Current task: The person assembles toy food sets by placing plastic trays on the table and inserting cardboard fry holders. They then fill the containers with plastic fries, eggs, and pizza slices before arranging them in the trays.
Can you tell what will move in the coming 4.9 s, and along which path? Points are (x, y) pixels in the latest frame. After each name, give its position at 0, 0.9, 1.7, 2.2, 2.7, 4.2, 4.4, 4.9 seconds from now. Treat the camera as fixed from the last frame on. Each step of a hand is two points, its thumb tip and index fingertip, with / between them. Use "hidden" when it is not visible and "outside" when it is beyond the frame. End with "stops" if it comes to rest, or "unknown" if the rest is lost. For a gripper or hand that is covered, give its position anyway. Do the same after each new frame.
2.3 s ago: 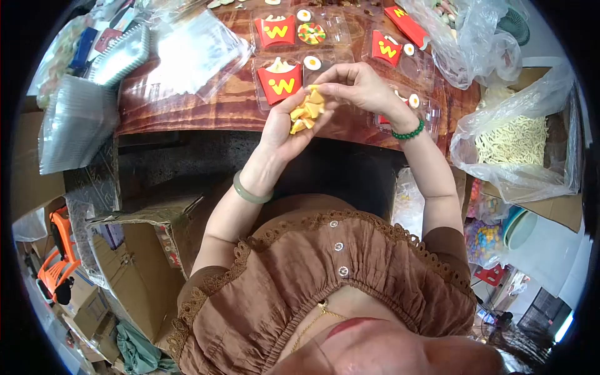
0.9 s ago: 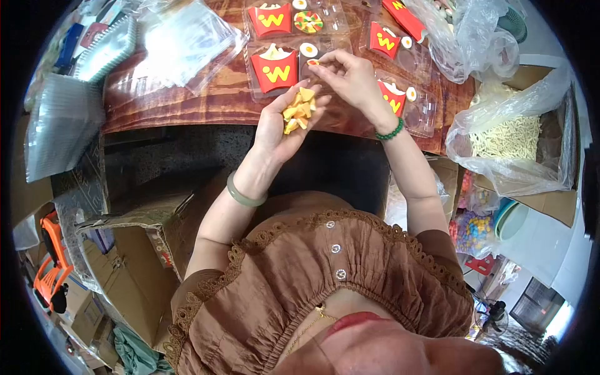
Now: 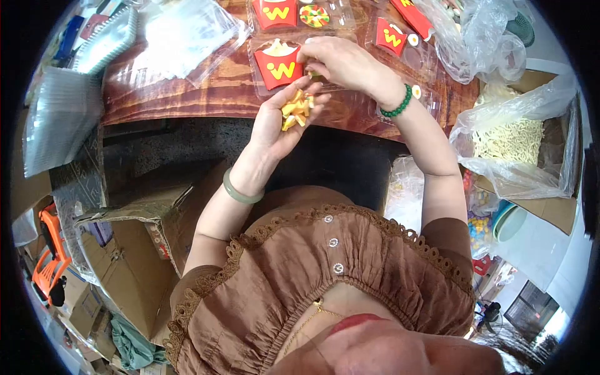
handful of toy pizza slices: (297, 110) (294, 109) (297, 111) (295, 108) (303, 128) (322, 135) (308, 137) (286, 112)
toy pizza slice: hidden (309, 88) (324, 73) (310, 76) (304, 78) stops
toy pizza slice: hidden hidden hidden hidden (319, 103) (338, 108) (329, 99) (310, 83)
left hand: (292, 85)/(308, 79) (286, 81)/(306, 73) (298, 88)/(306, 82) (292, 85)/(304, 76) (301, 100)/(315, 94) (325, 104)/(341, 102) (312, 106)/(328, 101) (273, 86)/(300, 84)
right hand: (310, 63)/(309, 58) (321, 94)/(318, 86) (333, 74)/(330, 69) (319, 78)/(321, 71) (326, 106)/(327, 99) (367, 117)/(366, 105) (340, 101)/(341, 93) (323, 87)/(317, 80)

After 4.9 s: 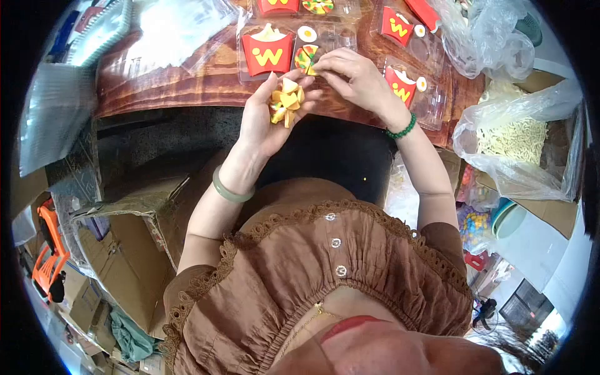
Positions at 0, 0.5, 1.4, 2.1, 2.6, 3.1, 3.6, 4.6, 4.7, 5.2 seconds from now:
handful of toy pizza slices: (286, 101) (299, 112) (292, 103) (298, 101) (304, 100) (299, 101) (305, 93) (380, 35) (378, 35) (396, 41)
toy pizza slice: hidden (304, 96) (319, 57) (320, 61) (321, 61) (323, 62) hidden hidden hidden hidden
toy pizza slice: hidden hidden hidden hidden (306, 83) (322, 50) (321, 54) hidden hidden hidden
left hand: (272, 73)/(301, 72) (291, 79)/(315, 81) (289, 73)/(307, 70) (284, 70)/(311, 71) (293, 67)/(320, 67) (291, 71)/(314, 69) (289, 61)/(322, 61) (384, 18)/(395, 26) (383, 17)/(394, 26) (398, 17)/(412, 31)
right hand: (325, 75)/(319, 68) (313, 99)/(310, 92) (334, 56)/(324, 52) (328, 60)/(323, 53) (318, 82)/(311, 74) (326, 46)/(321, 40) (328, 54)/(324, 46) (425, 39)/(424, 34) (424, 41)/(424, 36) (420, 42)/(418, 37)

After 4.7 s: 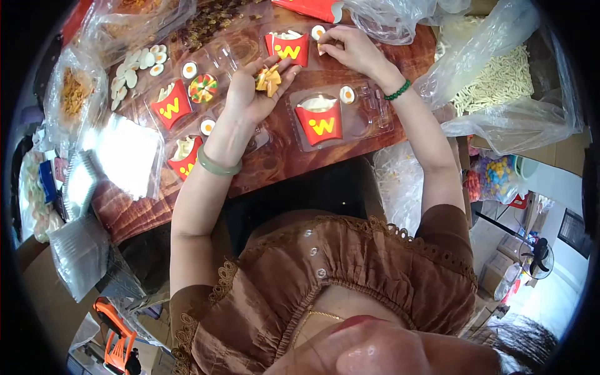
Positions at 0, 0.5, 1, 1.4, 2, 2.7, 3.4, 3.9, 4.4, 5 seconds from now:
handful of toy pizza slices: (268, 81) (283, 78) (275, 80) (276, 78) (277, 77) (279, 78) (290, 88) (280, 76) stops
toy pizza slice: hidden (293, 66) (319, 54) (314, 49) (317, 46) (312, 45) (313, 51) stops
toy pizza slice: hidden hidden hidden hidden hidden hidden hidden hidden (298, 71) (328, 57)
left hand: (260, 61)/(279, 57) (270, 53)/(295, 53) (271, 56)/(290, 55) (275, 56)/(291, 55) (277, 56)/(291, 56) (277, 56)/(293, 57) (297, 65)/(308, 66) (279, 55)/(293, 55) (281, 54)/(302, 52) (277, 57)/(294, 56)
right hand: (324, 46)/(321, 39) (304, 65)/(300, 59) (327, 63)/(328, 52) (309, 45)/(325, 49) (319, 52)/(324, 45) (316, 48)/(324, 42) (319, 72)/(314, 65) (320, 56)/(319, 52) (304, 78)/(302, 69) (331, 56)/(327, 52)

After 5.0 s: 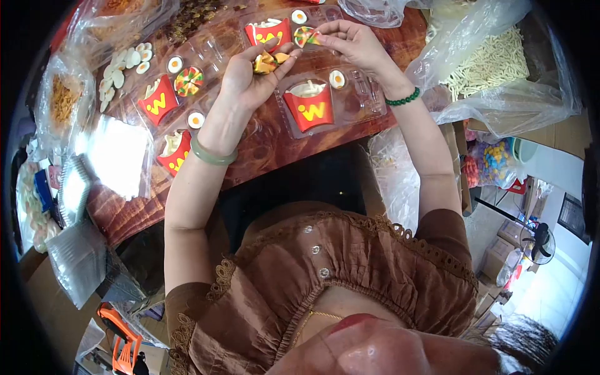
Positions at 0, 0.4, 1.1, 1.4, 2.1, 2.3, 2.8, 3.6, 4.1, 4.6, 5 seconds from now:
handful of toy pizza slices: (268, 63) (267, 63) (274, 62) (276, 64) (273, 60) (272, 61) (290, 61) (282, 62) (300, 63) (280, 63) (275, 65)
toy pizza slice: hidden hidden (290, 54) (301, 58) (322, 41) (317, 43) stops
toy pizza slice: hidden hidden hidden hidden hidden hidden hidden (327, 33) (318, 44) (323, 38) (314, 35)
left hand: (262, 44)/(279, 41) (259, 45)/(277, 42) (267, 43)/(287, 39) (272, 42)/(294, 39) (269, 40)/(289, 38) (268, 43)/(286, 39) (282, 36)/(303, 33) (283, 41)/(299, 40) (307, 38)/(318, 42) (280, 38)/(299, 41) (271, 42)/(291, 46)
right hand: (317, 39)/(313, 35) (316, 38)/(319, 33) (301, 54)/(300, 50) (314, 56)/(305, 50) (321, 35)/(315, 31) (319, 39)/(317, 34) (297, 46)/(293, 42) (328, 29)/(322, 25) (324, 38)/(316, 33) (327, 34)/(323, 31) (319, 38)/(320, 33)

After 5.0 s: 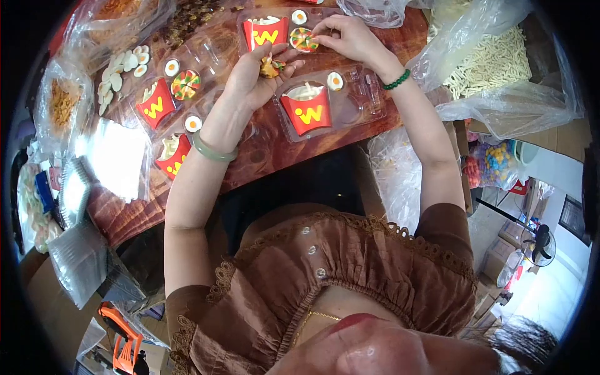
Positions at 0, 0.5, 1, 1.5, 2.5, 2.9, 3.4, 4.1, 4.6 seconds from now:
handful of toy pizza slices: (271, 67) (300, 92) (321, 151) (318, 148) (312, 139) (312, 138) (314, 141) (316, 152) (318, 154)
toy pizza slice: hidden (304, 78) (346, 102) (350, 110) (336, 101) (337, 95) (342, 108) stops
toy pizza slice: hidden hidden hidden hidden hidden hidden (330, 142) (342, 146) (346, 137)
left hand: (267, 44)/(287, 48) (281, 52)/(321, 64) (322, 130)/(336, 124) (320, 130)/(331, 120) (314, 124)/(319, 106) (313, 121)/(318, 105) (311, 117)/(330, 110) (328, 130)/(342, 130) (336, 134)/(341, 131)
right hand: (316, 39)/(317, 34) (310, 72)/(303, 62) (347, 99)/(354, 95) (353, 110)/(353, 104) (341, 101)/(341, 94) (341, 98)/(342, 88) (337, 139)/(337, 132) (353, 142)/(350, 136) (353, 132)/(349, 125)

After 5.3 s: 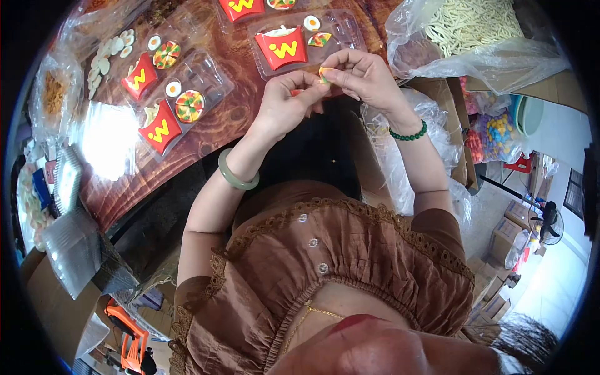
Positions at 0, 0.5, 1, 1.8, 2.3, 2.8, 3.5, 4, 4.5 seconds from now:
handful of toy pizza slices: (296, 93) (306, 126) (322, 118) (346, 108) (312, 97) (307, 84) (305, 76) (304, 80) (301, 75)
toy pizza slice: (324, 75) (326, 53) (314, 52) stops
toy pizza slice: hidden hidden hidden (343, 94) (332, 57) (319, 51) stops
toy pizza slice: hidden hidden hidden hidden hidden hidden (326, 66) (326, 43) (321, 50)
left hand: (325, 86)/(325, 89) (337, 123)/(339, 127) (374, 135)/(371, 134) (337, 89)/(357, 90) (308, 81)/(323, 77) (300, 76)/(312, 66) (313, 69)/(324, 65) (297, 62)/(313, 58) (290, 58)/(306, 53)
right hand: (328, 73)/(323, 69) (336, 49)/(334, 42) (321, 47)/(323, 44) (350, 97)/(343, 87) (342, 60)/(339, 52) (332, 53)/(326, 46) (335, 71)/(327, 61) (335, 38)/(328, 35) (331, 51)/(325, 40)

